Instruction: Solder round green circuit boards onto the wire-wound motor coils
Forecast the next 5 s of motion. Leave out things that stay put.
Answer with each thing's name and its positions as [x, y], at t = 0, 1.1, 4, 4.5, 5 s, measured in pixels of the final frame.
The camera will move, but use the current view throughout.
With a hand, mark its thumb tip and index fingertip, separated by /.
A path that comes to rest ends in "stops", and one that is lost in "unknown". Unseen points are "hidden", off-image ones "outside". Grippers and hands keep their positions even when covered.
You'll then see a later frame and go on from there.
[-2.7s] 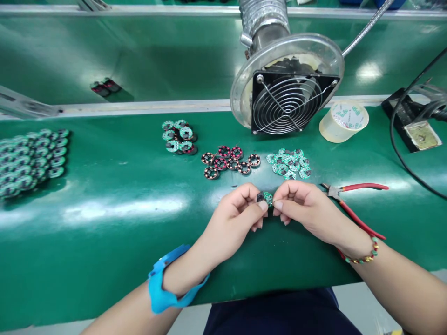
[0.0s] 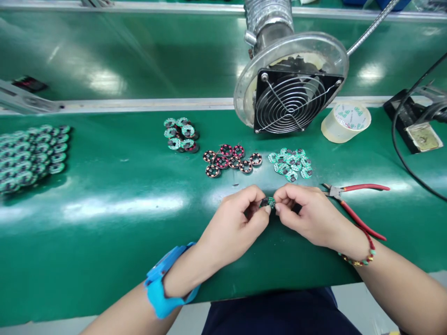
motor coil with round green circuit board: [269, 203] [259, 189] hidden hidden hidden
panel of round green circuit boards: hidden hidden [43, 153] [80, 150] [136, 144]
left hand: [265, 205]/[260, 215] [261, 195]/[253, 202] outside unknown
right hand: [280, 205]/[280, 213] [275, 199]/[272, 206] unknown

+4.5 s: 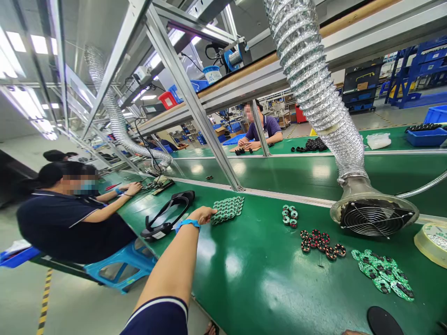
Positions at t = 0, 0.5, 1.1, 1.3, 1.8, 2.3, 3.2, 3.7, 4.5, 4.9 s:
panel of round green circuit boards: [246, 212] [275, 217] [343, 282] [341, 289] [366, 299] [355, 296] [349, 306] [348, 300] [345, 324] [354, 321]
two-row strip of green circuit boards: hidden hidden hidden hidden [328, 251] [332, 263] [324, 250] stops

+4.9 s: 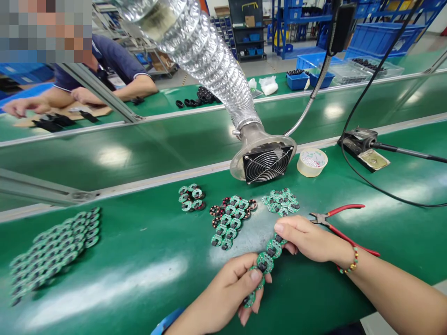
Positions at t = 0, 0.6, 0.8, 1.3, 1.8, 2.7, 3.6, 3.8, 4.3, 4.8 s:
panel of round green circuit boards: [266, 262] [263, 256] [266, 251] [268, 265] [260, 258] [263, 251] hidden hidden hidden hidden
left hand: [264, 270]/[268, 284] [261, 261]/[264, 277] [263, 257]/[264, 271] [256, 268]/[264, 280] [264, 269]/[258, 261] [260, 254]/[258, 256] [271, 233]/[270, 238] [282, 216]/[283, 214] [265, 207]/[265, 208] [210, 220]/[208, 219]
right hand: [273, 226]/[289, 244] [272, 218]/[272, 234] [266, 226]/[271, 243] [268, 240]/[275, 266] [259, 250]/[265, 257] [259, 253]/[264, 252] [291, 187]/[293, 191] [286, 192]/[287, 198] [286, 193]/[282, 192] [305, 185]/[300, 184]

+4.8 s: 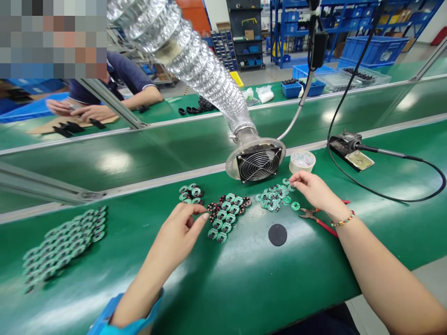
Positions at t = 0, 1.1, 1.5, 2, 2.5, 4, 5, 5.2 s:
two-row strip of green circuit boards: [226, 218] [226, 218] [226, 218] [220, 218] [250, 233] [254, 238] [249, 242] [245, 247]
left hand: [206, 215]/[205, 215] [215, 220]/[211, 222] [217, 223]/[210, 226] [214, 222]/[209, 231] [243, 240]/[244, 261] [250, 240]/[250, 256] [248, 243]/[252, 255] [239, 249]/[246, 261]
right hand: [294, 183]/[290, 183] [291, 195]/[293, 200] [296, 205]/[299, 203] [290, 194]/[286, 194] [243, 251]/[260, 263] [260, 215]/[262, 222] [252, 233]/[267, 244] [256, 228]/[265, 245]

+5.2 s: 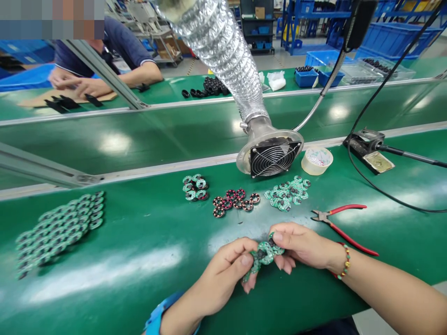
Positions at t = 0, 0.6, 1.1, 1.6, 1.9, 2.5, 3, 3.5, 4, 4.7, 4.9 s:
two-row strip of green circuit boards: [263, 255] [261, 256] [262, 269] [258, 254] [260, 257] [260, 262] [262, 249] hidden hidden hidden hidden
left hand: [253, 254]/[257, 265] [264, 254]/[264, 264] [258, 266]/[263, 273] [265, 253]/[258, 254] [268, 255]/[258, 249] [250, 236]/[262, 233] [256, 253]/[256, 264] [247, 257]/[254, 268] [267, 236]/[263, 240] [283, 202]/[281, 192] [280, 198]/[279, 190]
right hand: [274, 232]/[278, 249] [263, 239]/[274, 257] [269, 245]/[273, 263] [263, 243]/[265, 246] [255, 252]/[263, 248] [254, 259]/[263, 254] [262, 248]/[269, 254] [273, 248]/[273, 257] [287, 196]/[289, 200] [292, 192]/[286, 186] [298, 185]/[290, 179]

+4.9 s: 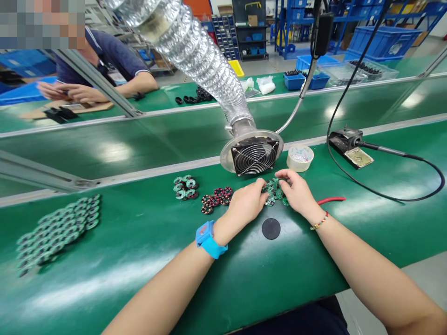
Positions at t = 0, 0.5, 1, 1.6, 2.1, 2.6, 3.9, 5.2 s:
corded soldering iron: [373, 147] [373, 147] [373, 147] [373, 147] [373, 147] [371, 149] [285, 232] [277, 230]
left hand: [265, 194]/[265, 187] [275, 188]/[277, 184] [275, 195]/[275, 192] [279, 195]/[279, 193] [279, 187]/[276, 192] [252, 185]/[251, 189] [255, 239]/[259, 246] [259, 226]/[255, 235]
right hand: [281, 182]/[274, 176] [291, 186]/[287, 184] [290, 200]/[288, 199] [299, 186]/[290, 186] [332, 158]/[330, 156] [388, 151]/[383, 152] [268, 246]/[255, 221] [266, 237]/[255, 227]

